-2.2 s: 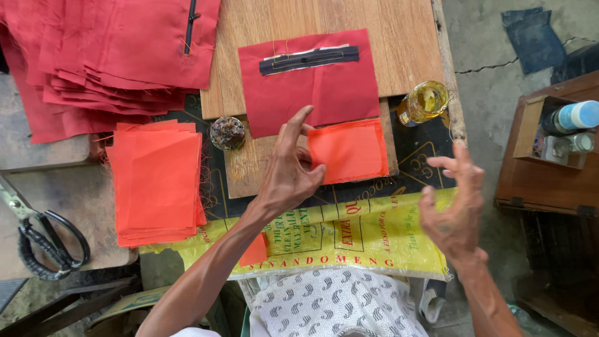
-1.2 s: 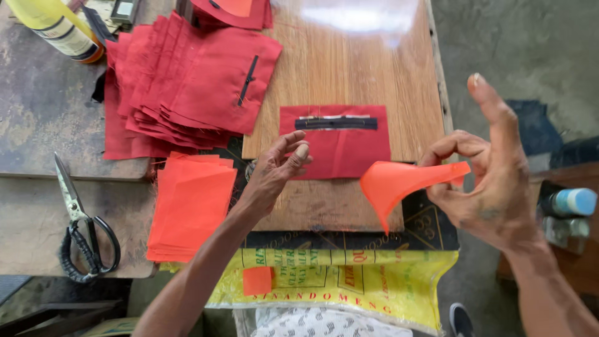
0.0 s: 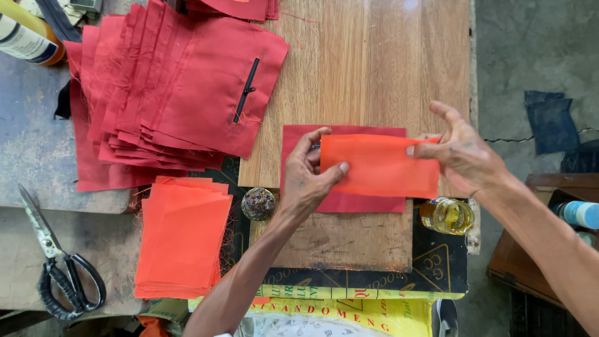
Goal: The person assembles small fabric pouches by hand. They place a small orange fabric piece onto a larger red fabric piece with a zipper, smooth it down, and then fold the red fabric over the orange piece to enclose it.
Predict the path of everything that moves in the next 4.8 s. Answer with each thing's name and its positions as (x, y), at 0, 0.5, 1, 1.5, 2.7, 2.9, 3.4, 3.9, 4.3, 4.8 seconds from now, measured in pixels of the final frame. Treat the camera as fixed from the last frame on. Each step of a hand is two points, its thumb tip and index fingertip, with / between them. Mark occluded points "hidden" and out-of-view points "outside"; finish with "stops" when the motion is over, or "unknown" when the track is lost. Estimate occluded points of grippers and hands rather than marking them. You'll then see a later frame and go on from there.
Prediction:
orange fabric rectangle: (379, 166) (356, 169) (353, 170) (351, 170) (348, 171) stops
left hand: (349, 164)/(331, 127) (328, 169)/(307, 139) (325, 168)/(304, 135) (325, 171)/(303, 137) (323, 169)/(301, 137) (323, 169)/(300, 136) (321, 169)/(292, 132) (318, 168)/(291, 130) (318, 167)/(291, 129) (318, 167)/(286, 129)
right hand: (411, 151)/(431, 107) (393, 155)/(423, 105) (397, 154)/(419, 97) (405, 148)/(415, 103) (398, 155)/(398, 109) (400, 154)/(399, 106) (391, 157)/(395, 107) (396, 155)/(402, 109) (385, 168)/(387, 116) (387, 171)/(386, 131)

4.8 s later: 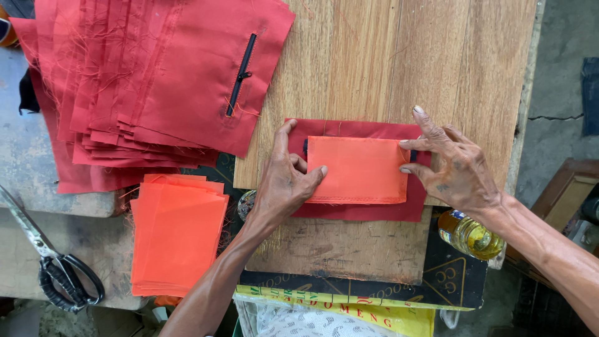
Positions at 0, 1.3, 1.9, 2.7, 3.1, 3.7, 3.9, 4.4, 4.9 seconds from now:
orange fabric rectangle: (358, 169) (358, 167) (360, 144) (363, 143) (364, 141) (368, 143) (369, 139) (364, 137) (365, 136)
red fabric panel with zipper: (356, 169) (356, 167) (358, 146) stops
left hand: (322, 170)/(286, 119) (320, 193)/(310, 125) (319, 170)/(309, 98) (394, 64)/(400, 14) (412, 65)/(419, 17) (438, 65)/(460, 26) (380, 39)/(385, 2) (328, 168)/(331, 97) (353, 131)/(342, 75)
right hand: (405, 173)/(409, 127) (402, 197)/(412, 120) (403, 178)/(422, 97) (408, 175)/(431, 96) (407, 171)/(432, 93) (407, 173)/(446, 93) stops

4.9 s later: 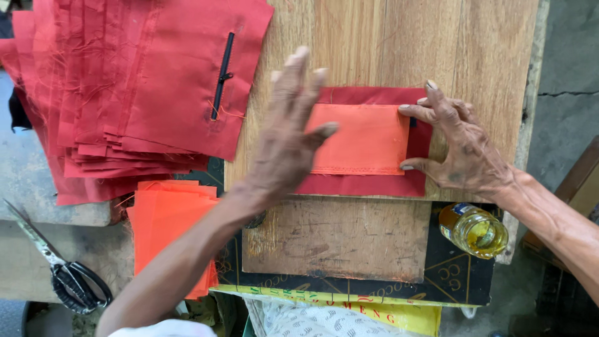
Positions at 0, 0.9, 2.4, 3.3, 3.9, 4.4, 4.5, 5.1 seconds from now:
left hand: (339, 136)/(321, 80) (413, 143)/(418, 87) (368, 174)/(378, 112) (363, 178)/(376, 115) (361, 177)/(372, 113) (363, 176)/(374, 108) stops
right hand: (404, 173)/(432, 88) (406, 170)/(445, 84) (515, 71)/outside (425, 106)/(470, 75) (398, 128)/(445, 92) (406, 144)/(446, 116) (400, 159)/(440, 133) (385, 208)/(398, 188)

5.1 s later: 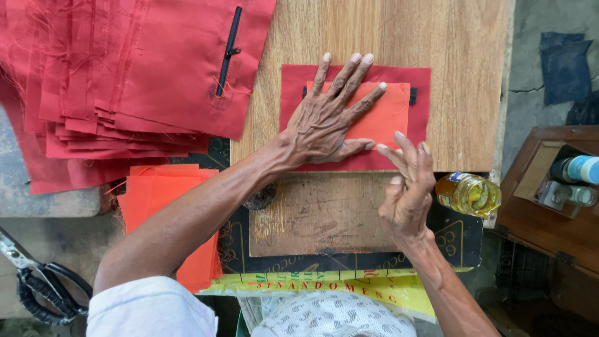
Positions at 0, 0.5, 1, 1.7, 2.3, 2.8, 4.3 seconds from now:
orange fabric rectangle: (361, 118) (361, 112) (357, 106) outside outside outside outside
red fabric panel with zipper: (355, 118) (355, 118) (354, 108) outside outside outside outside
red fabric panel with zipper: (197, 51) (197, 51) (197, 51) (197, 51) (197, 51) (197, 51) (307, 118)
left hand: (377, 146)/(381, 81) (376, 148)/(383, 76) (326, 68)/(317, 56) outside outside outside (296, 113)/(320, 100)
right hand: (398, 178)/(420, 147) (405, 176)/(426, 137) (407, 161)/(425, 119) (392, 149)/(410, 128) (379, 146)/(396, 125) (377, 137)/(392, 109) (408, 98)/outside

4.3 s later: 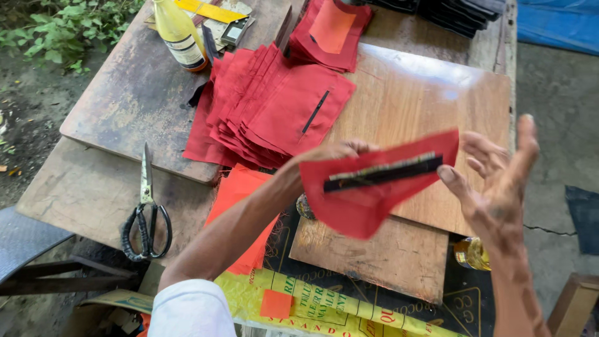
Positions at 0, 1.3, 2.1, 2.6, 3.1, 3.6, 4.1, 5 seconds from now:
red fabric panel with zipper: (374, 183) (401, 204) stops
left hand: (372, 169)/(388, 167) (367, 202)/(377, 187) (372, 206)/(377, 193) (374, 208)/(380, 197) (378, 205)/(381, 195) (374, 209)/(385, 194) stops
right hand: (441, 171)/(522, 120) (410, 184)/(407, 155) (396, 161)/(391, 137) (385, 157)/(384, 137) (397, 147)/(395, 128) (402, 175)/(389, 152) (406, 170)/(401, 149) (393, 162)/(382, 144)

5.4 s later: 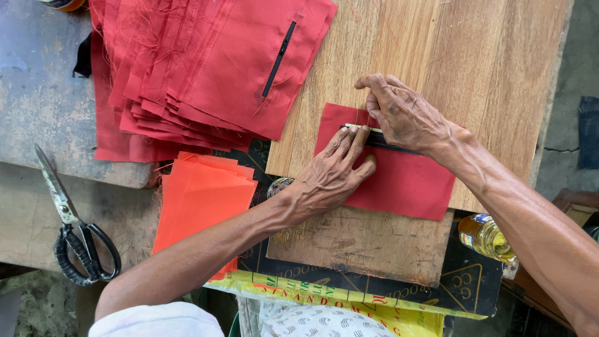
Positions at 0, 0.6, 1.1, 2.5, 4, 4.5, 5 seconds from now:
red fabric panel with zipper: (387, 162) (382, 162) (385, 162) (383, 165) (356, 187) stops
orange fabric rectangle: (203, 213) (203, 213) (203, 213) (203, 213) (203, 213) (197, 210) (188, 225)
left hand: (357, 173)/(367, 156) (357, 173)/(368, 151) (357, 177)/(367, 155) (347, 171)/(360, 156) (191, 241)/(192, 221) (191, 241)/(192, 222) (200, 261)/(206, 242)
right hand: (378, 110)/(362, 86) (370, 119)/(355, 81) (367, 122)/(359, 70) (392, 171)/(416, 138) (259, 180)/(221, 153) (231, 189)/(213, 155) (210, 213)/(202, 168)

